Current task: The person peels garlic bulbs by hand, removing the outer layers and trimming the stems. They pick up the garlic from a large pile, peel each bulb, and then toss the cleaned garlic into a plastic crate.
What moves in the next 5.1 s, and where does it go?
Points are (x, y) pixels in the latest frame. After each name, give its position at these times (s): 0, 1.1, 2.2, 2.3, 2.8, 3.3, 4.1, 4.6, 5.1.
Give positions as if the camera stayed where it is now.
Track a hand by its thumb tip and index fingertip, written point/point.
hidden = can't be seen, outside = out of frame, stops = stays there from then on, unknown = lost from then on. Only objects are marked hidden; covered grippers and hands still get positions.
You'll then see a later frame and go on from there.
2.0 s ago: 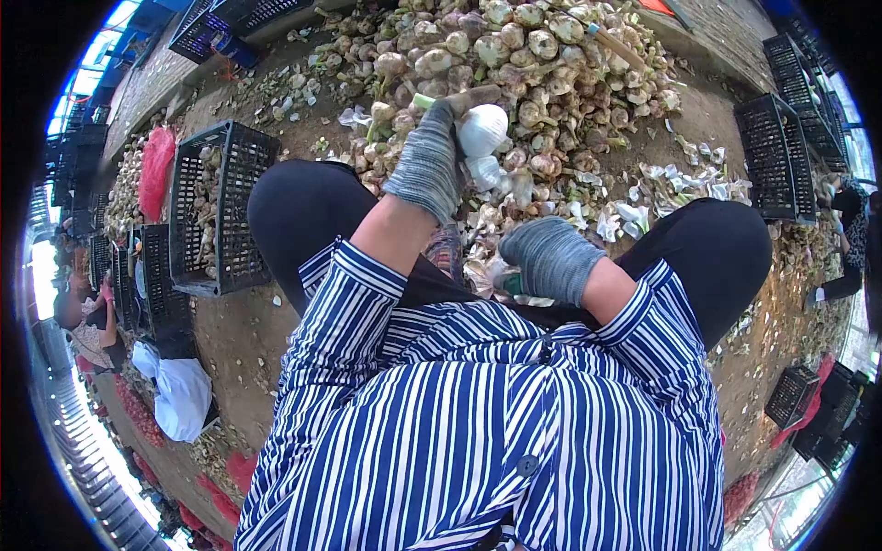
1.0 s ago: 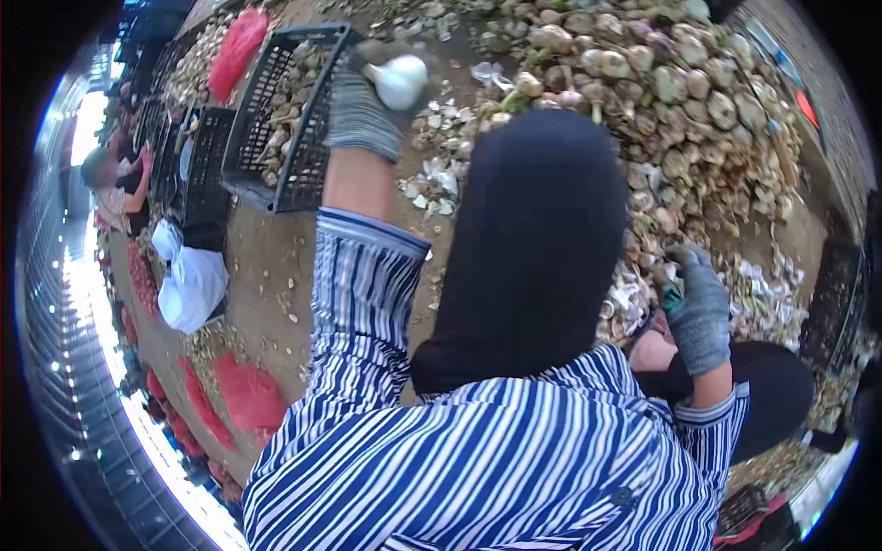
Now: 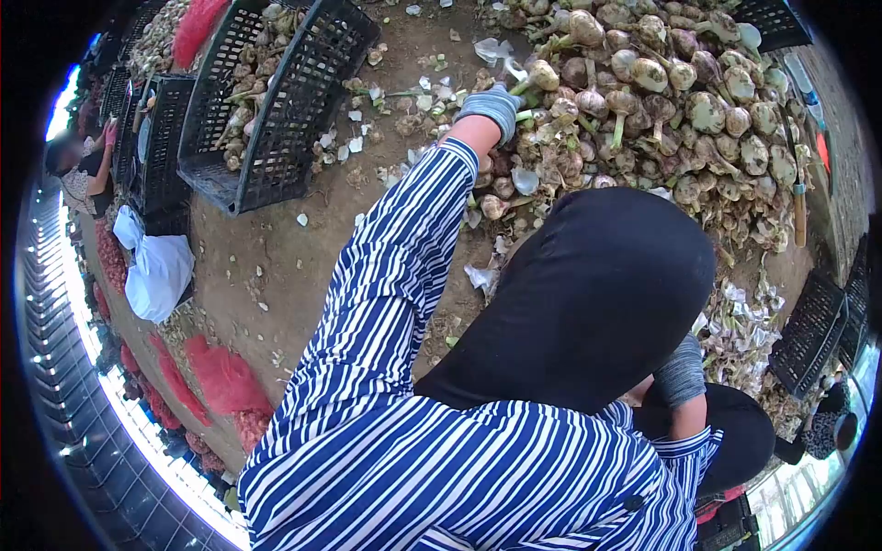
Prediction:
garlic bulb with green stem: hidden (773, 309) (730, 383) (705, 396) (702, 395) (704, 419) (697, 399) (702, 381) (683, 400)
garlic bulb with green stem: hidden (807, 301) (770, 364) (760, 363) (733, 374) (744, 388) (741, 394) (751, 374) (731, 410)
left hand: (507, 123)/(523, 102) (784, 320)/(840, 276) (741, 392)/(790, 348) (745, 415)/(763, 335) (711, 401)/(769, 379) (747, 432)/(755, 370) (755, 397)/(747, 356) (765, 358)/(751, 337) (753, 377)/(739, 366)
right hand: (651, 338)/(651, 319) (766, 322)/(800, 288) (738, 394)/(752, 363) (743, 384)/(764, 362) (753, 375)/(741, 360) (765, 394)/(766, 366) (726, 414)/(760, 410) (724, 415)/(736, 415) (744, 447)/(755, 437)

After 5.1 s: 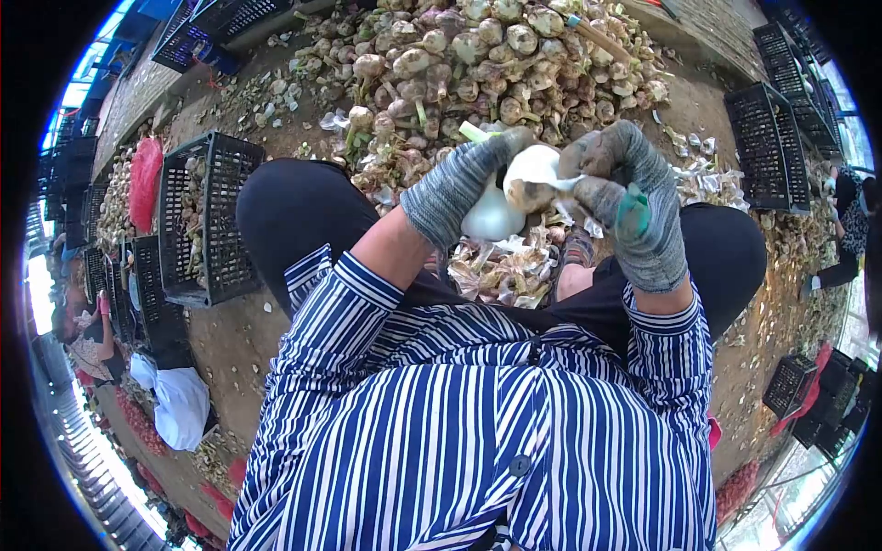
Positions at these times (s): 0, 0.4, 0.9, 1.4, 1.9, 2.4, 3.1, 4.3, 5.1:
garlic bulb with green stem: (492, 216) (456, 169) (467, 189) (380, 108) (491, 173) hidden hidden hidden hidden
garlic bulb with green stem: (532, 178) (468, 113) (482, 128) (349, 68) (421, 80) (262, 70) hidden hidden hidden
garlic bulb with green stem: hidden hidden hidden hidden hidden hidden hidden (581, 139) (489, 166)
left hand: (515, 135)/(547, 156) (442, 80)/(483, 104) (458, 91)/(507, 120) (309, 79)/(361, 53) (393, 67)/(425, 69) (233, 73)/(269, 64) outside (427, 40)/(441, 51) (493, 114)/(498, 136)
right hand: (574, 184)/(587, 169) (521, 250)/(526, 213) (576, 163)/(588, 152) (536, 228)/(549, 214) (498, 170)/(491, 152) outside (594, 83)/(593, 85) (591, 142)/(603, 143) (525, 187)/(527, 158)

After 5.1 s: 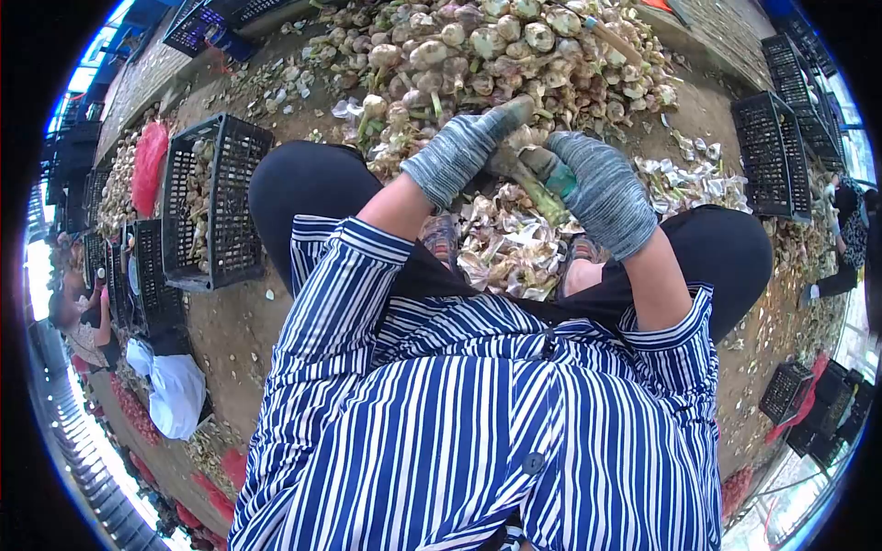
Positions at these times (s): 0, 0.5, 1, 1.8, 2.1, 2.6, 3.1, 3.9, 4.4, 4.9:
garlic bulb with green stem: (513, 152) (530, 138) (525, 142) (564, 147) (509, 97) (539, 143) (566, 156) (489, 101) (501, 139) hidden
left hand: (522, 100)/(520, 124) (539, 124)/(562, 114) (545, 167)/(543, 120) (576, 146)/(566, 123) (491, 61)/(506, 47) (527, 105)/(542, 115) (538, 110)/(572, 122) (473, 68)/(508, 92) (524, 149)/(500, 110) (475, 88)/(439, 64)
right hand: (548, 173)/(550, 146) (568, 171)/(556, 152) (564, 169)/(557, 141) (631, 127)/(609, 121) (557, 256)/(561, 233) (573, 175)/(580, 154) (628, 135)/(616, 129) (521, 240)/(514, 219) (528, 136)/(527, 138) outside

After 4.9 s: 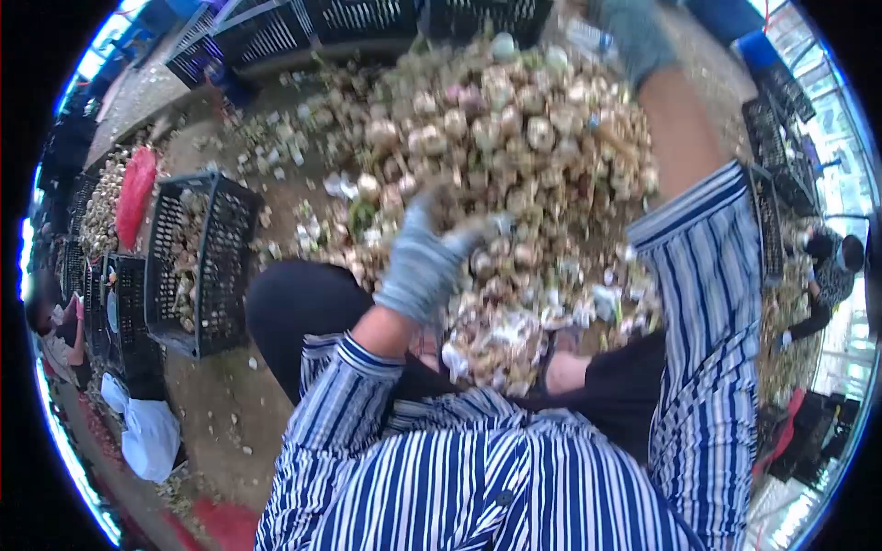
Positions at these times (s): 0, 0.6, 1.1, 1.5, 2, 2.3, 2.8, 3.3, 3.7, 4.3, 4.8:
garlic bulb with green stem: hidden hidden (549, 245) (521, 251) (526, 287) (545, 279) (533, 292) (551, 292) (518, 259) (541, 277) (546, 307)
left hand: (488, 223)/(451, 184) (432, 189)/(437, 177) (483, 200)/(477, 197) (522, 215)/(518, 234) (526, 255)/(534, 267) (563, 289)/(562, 249) (534, 315)/(563, 276) (574, 311)/(571, 263) (517, 239)/(534, 228) (544, 265)/(550, 244) (557, 277)/(573, 279)
right hand: outside (556, 239)/(562, 232) (566, 240)/(561, 242) (563, 276)/(552, 250) (563, 309)/(562, 267) (555, 308)/(549, 285) (567, 289)/(555, 277) (596, 277)/(592, 267) (604, 309)/(604, 291) (561, 304)/(566, 286) (587, 318)/(584, 319)

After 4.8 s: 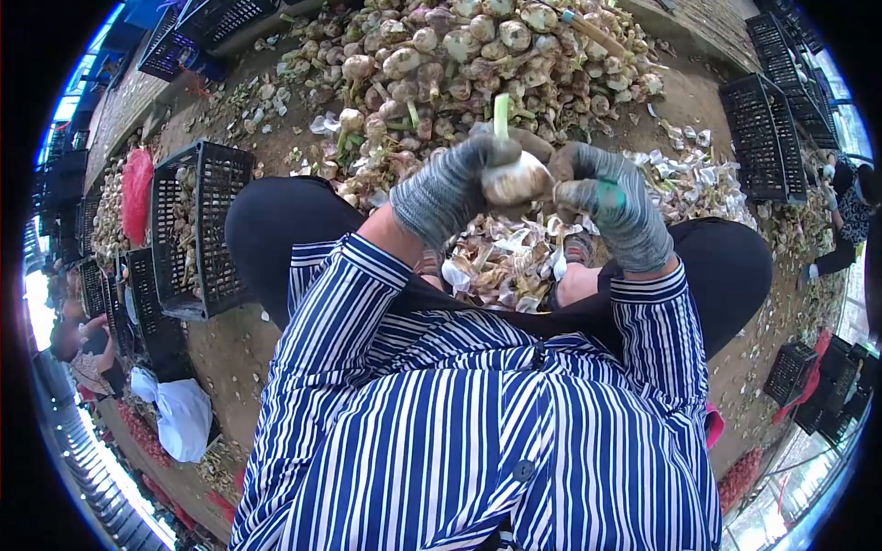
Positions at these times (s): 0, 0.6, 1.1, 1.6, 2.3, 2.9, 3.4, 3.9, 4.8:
garlic bulb with green stem: (514, 179) (450, 127) (400, 98) (421, 134) (456, 171) (462, 201) (477, 202) (487, 206) (489, 197)
garlic bulb with green stem: hidden hidden hidden hidden (482, 128) (503, 170) (515, 150) (529, 167) (530, 161)
left hand: (516, 136)/(549, 152) (431, 85)/(454, 106) (371, 71)/(416, 77) (401, 87)/(425, 87) (471, 94)/(493, 117) (499, 159)/(508, 146) (532, 176)/(513, 133) (547, 201)/(536, 144) (540, 152)/(540, 131)
right hand: (564, 185)/(564, 191) (496, 249)/(519, 228) (522, 160)/(543, 152) (528, 145)/(547, 138) (547, 145)/(541, 139) (545, 186)/(539, 159) (550, 170)/(551, 145) (562, 161)/(555, 150) (559, 193)/(563, 152)

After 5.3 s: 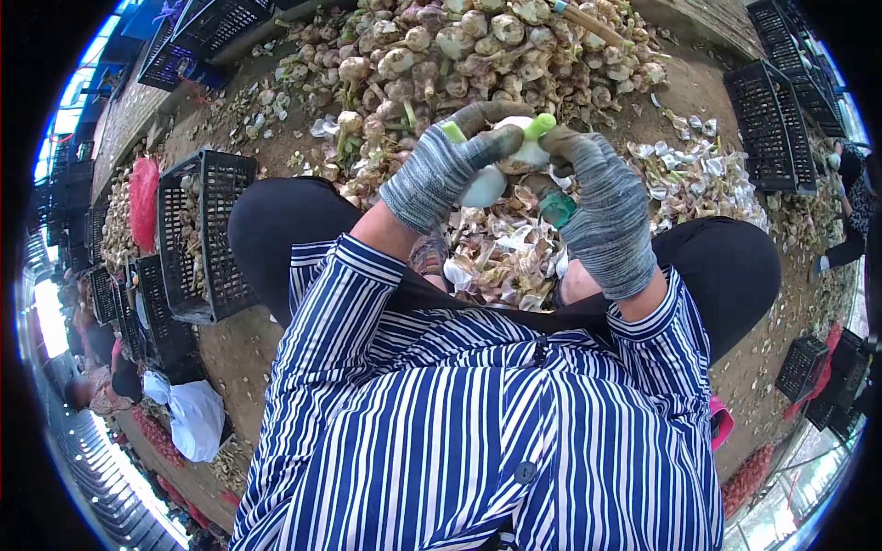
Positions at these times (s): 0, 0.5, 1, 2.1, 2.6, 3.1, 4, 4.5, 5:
garlic bulb with green stem: (481, 186) (481, 185) (483, 183) (476, 213) (456, 176) (230, 184) hidden hidden hidden
garlic bulb with green stem: (521, 145) (516, 143) (519, 140) (505, 177) (473, 126) (206, 164) hidden hidden hidden
left hand: (522, 134)/(526, 113) (519, 132)/(520, 112) (498, 119)/(527, 118) (515, 151)/(528, 147) (451, 89)/(488, 111) (188, 165)/(215, 139) outside (361, 31)/(388, 32) (368, 35)/(393, 38)
right hand: (544, 189)/(548, 151) (546, 185)/(548, 150) (559, 175)/(557, 166) (539, 205)/(534, 175) (537, 216)/(534, 203) (525, 231)/(514, 198) (566, 142)/(576, 138) (535, 199)/(542, 183) (505, 156)/(510, 140)

